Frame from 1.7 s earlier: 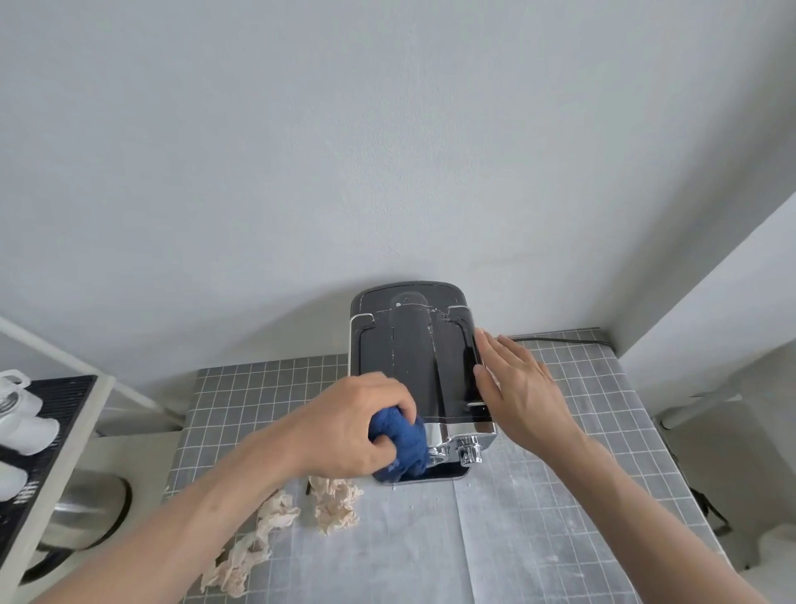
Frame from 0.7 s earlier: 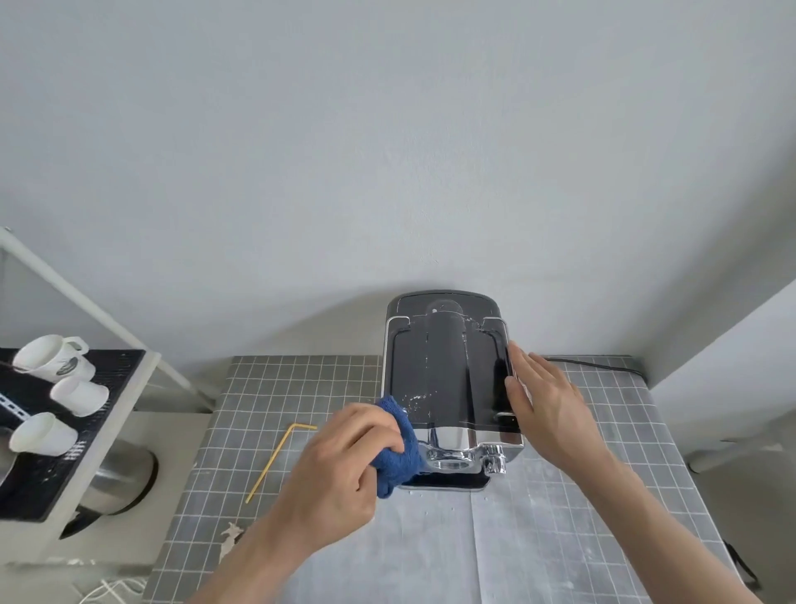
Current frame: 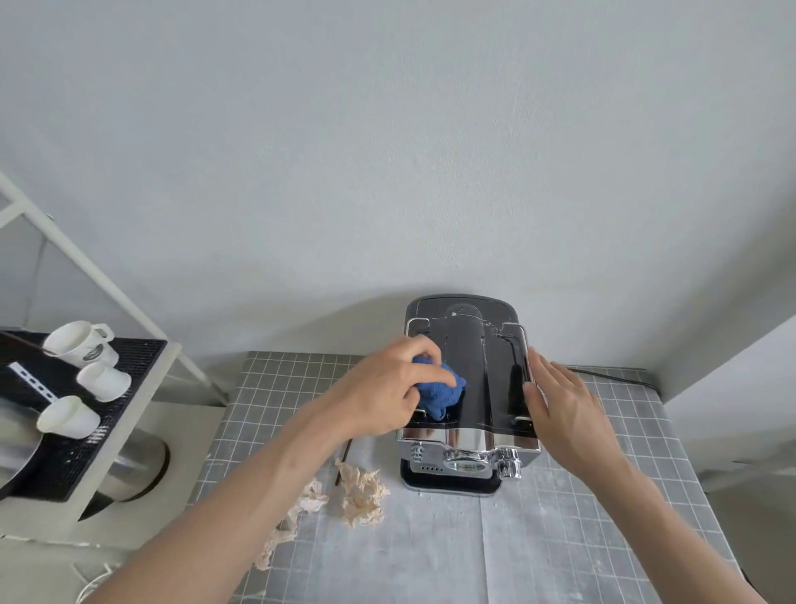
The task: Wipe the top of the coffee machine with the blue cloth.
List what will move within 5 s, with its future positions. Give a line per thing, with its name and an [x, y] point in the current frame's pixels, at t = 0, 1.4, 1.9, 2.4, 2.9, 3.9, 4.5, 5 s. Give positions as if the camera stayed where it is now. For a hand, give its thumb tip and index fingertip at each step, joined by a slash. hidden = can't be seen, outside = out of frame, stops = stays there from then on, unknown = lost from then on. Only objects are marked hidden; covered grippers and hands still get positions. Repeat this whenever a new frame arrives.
blue cloth: [438, 389] [437, 383] [441, 368] [443, 372] [456, 407] [449, 335] [448, 379] [475, 346]
left hand: [407, 382]/[453, 379] [449, 391]/[451, 369] [440, 369]/[450, 355] [441, 379]/[456, 363] [454, 416]/[470, 391] [448, 340]/[452, 326] [445, 376]/[458, 363] [470, 353]/[481, 336]
right hand: [533, 385]/[531, 351] [491, 383]/[518, 346] [494, 380]/[518, 348] [495, 381]/[517, 351] [495, 380]/[516, 350] [497, 380]/[513, 351] [497, 379]/[515, 350] [502, 380]/[528, 346]

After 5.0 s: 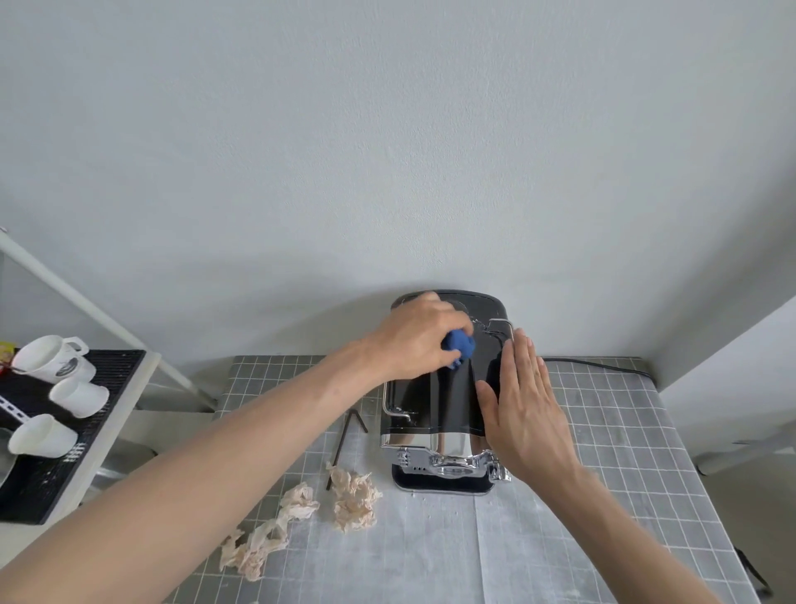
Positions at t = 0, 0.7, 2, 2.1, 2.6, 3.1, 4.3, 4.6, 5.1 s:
blue cloth: [459, 346] [486, 369] [367, 407] [365, 407] [379, 407] [374, 422] [383, 422] [380, 408] [379, 416]
left hand: [454, 354]/[465, 335] [480, 379]/[489, 365] [385, 416]/[374, 379] [386, 418]/[378, 381] [404, 406]/[376, 385] [377, 421]/[383, 402] [405, 412]/[389, 397] [397, 391]/[384, 384] [395, 407]/[384, 389]
right hand: [488, 381]/[515, 343] [501, 389]/[518, 348] [504, 386]/[518, 348] [505, 387]/[518, 349] [503, 388]/[516, 350] stops

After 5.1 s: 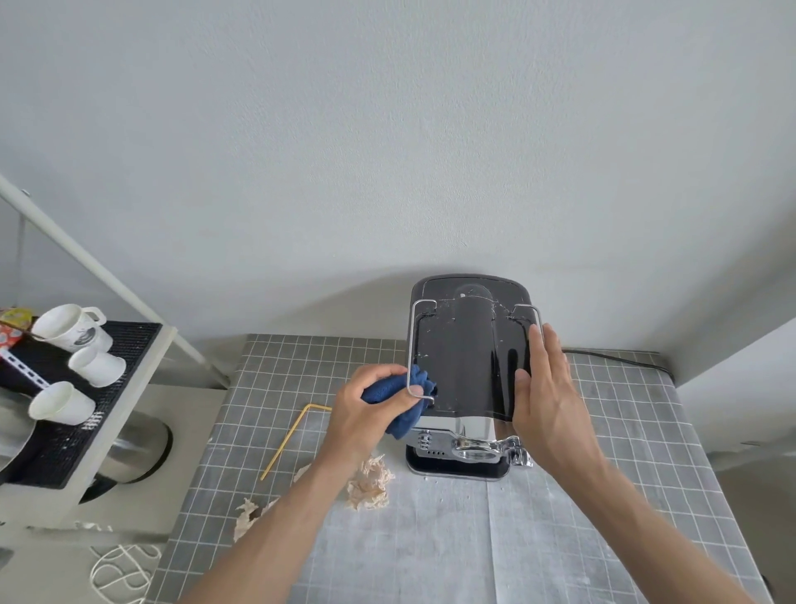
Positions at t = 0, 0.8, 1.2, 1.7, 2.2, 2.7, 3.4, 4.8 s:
blue cloth: [402, 397] [404, 376] [409, 316] [405, 370] [416, 288] [411, 296] [421, 290] [456, 285]
left hand: [418, 389]/[407, 370] [422, 369]/[406, 355] [427, 308]/[412, 304] [421, 365]/[406, 353] [426, 281]/[419, 274] [421, 292]/[416, 279] [429, 295]/[434, 282] [460, 291]/[475, 281]

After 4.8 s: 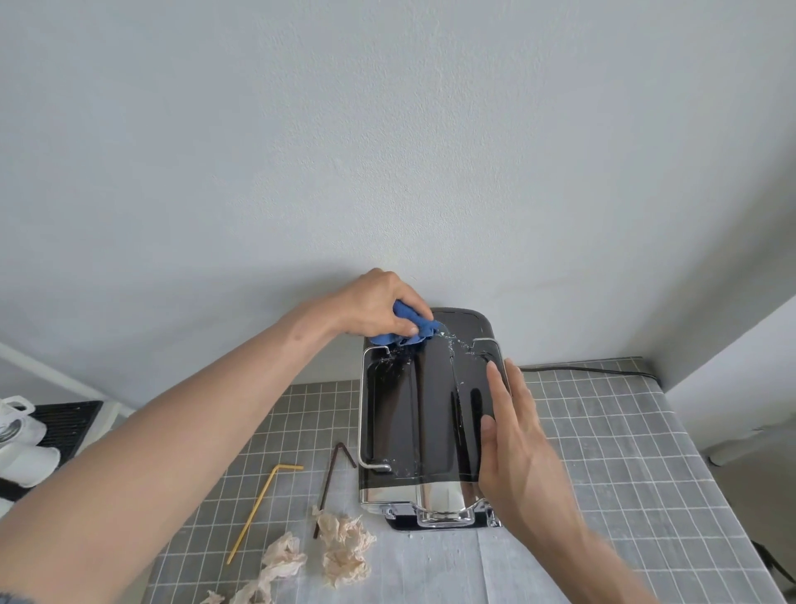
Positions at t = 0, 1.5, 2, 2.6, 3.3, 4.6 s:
blue cloth: [409, 325] [454, 360] [457, 349] [455, 385] [459, 388] [459, 394]
left hand: [414, 331]/[429, 318] [465, 364]/[474, 359] [468, 344]/[469, 333] [468, 386]/[474, 381] [463, 381]/[457, 385] [463, 379]/[460, 381]
right hand: [490, 421]/[493, 366] [496, 435]/[504, 374] [495, 430]/[503, 375] [498, 434]/[507, 373] [504, 441]/[508, 375] [517, 417]/[514, 367]

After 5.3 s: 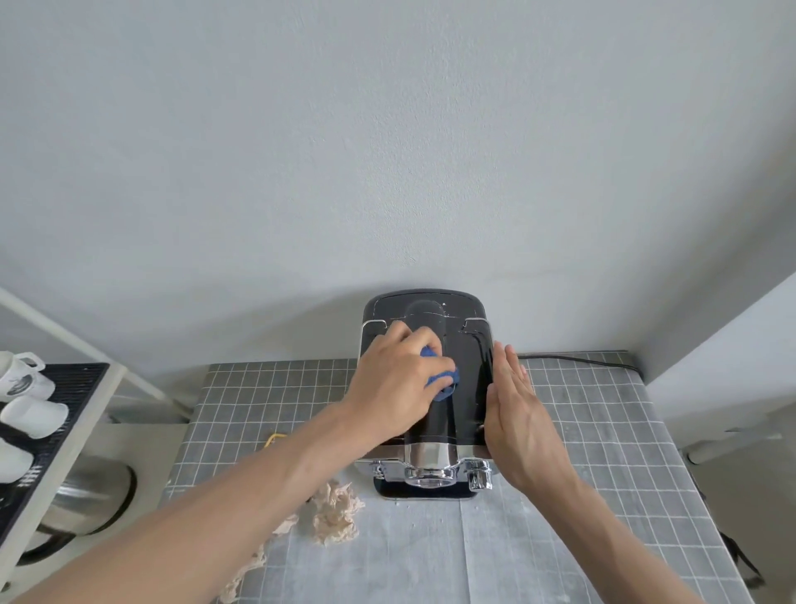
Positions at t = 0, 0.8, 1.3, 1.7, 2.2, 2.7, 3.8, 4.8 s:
blue cloth: [442, 376] [411, 327] [407, 349] [406, 366] [420, 329] [407, 346] [427, 387] [442, 419]
left hand: [447, 375]/[450, 368] [398, 334]/[403, 330] [395, 355]/[397, 350] [398, 367]/[412, 354] [413, 324]/[428, 316] [399, 350]/[412, 337] [430, 384]/[444, 375] [457, 403]/[465, 400]
right hand: [503, 392]/[500, 344] [501, 390]/[496, 345] [501, 387]/[494, 341] [500, 387]/[493, 340] [493, 388]/[484, 342] [498, 386]/[492, 339] stops

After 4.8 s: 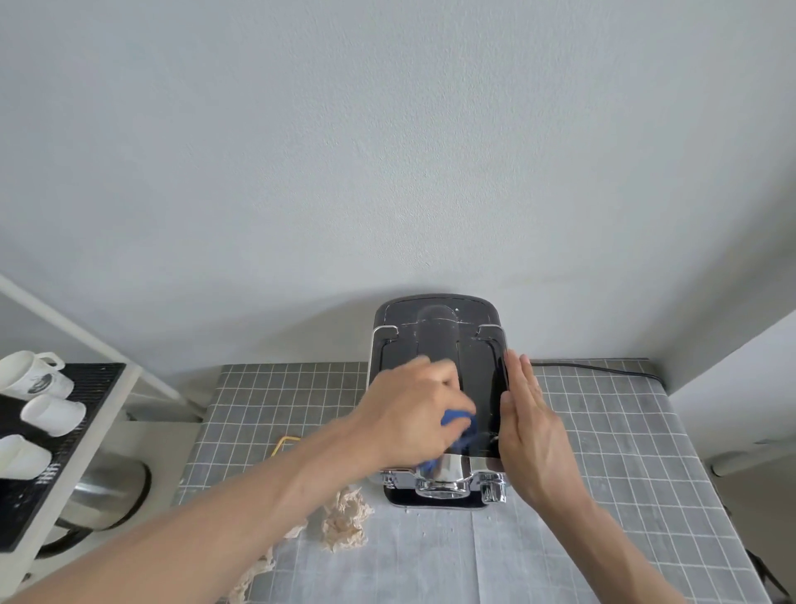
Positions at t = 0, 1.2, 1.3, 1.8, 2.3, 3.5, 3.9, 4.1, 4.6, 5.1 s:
blue cloth: [455, 431] [406, 406] [410, 383] [450, 332] [461, 444] [453, 322] [473, 325] [459, 324] [476, 312] [478, 355]
left hand: [471, 414]/[479, 412] [403, 391]/[417, 408] [406, 365]/[421, 374] [451, 317]/[449, 308] [440, 456]/[460, 394] [462, 314]/[466, 320] [488, 314]/[488, 320] [468, 312]/[470, 320] [487, 308]/[482, 305] [485, 353]/[484, 353]

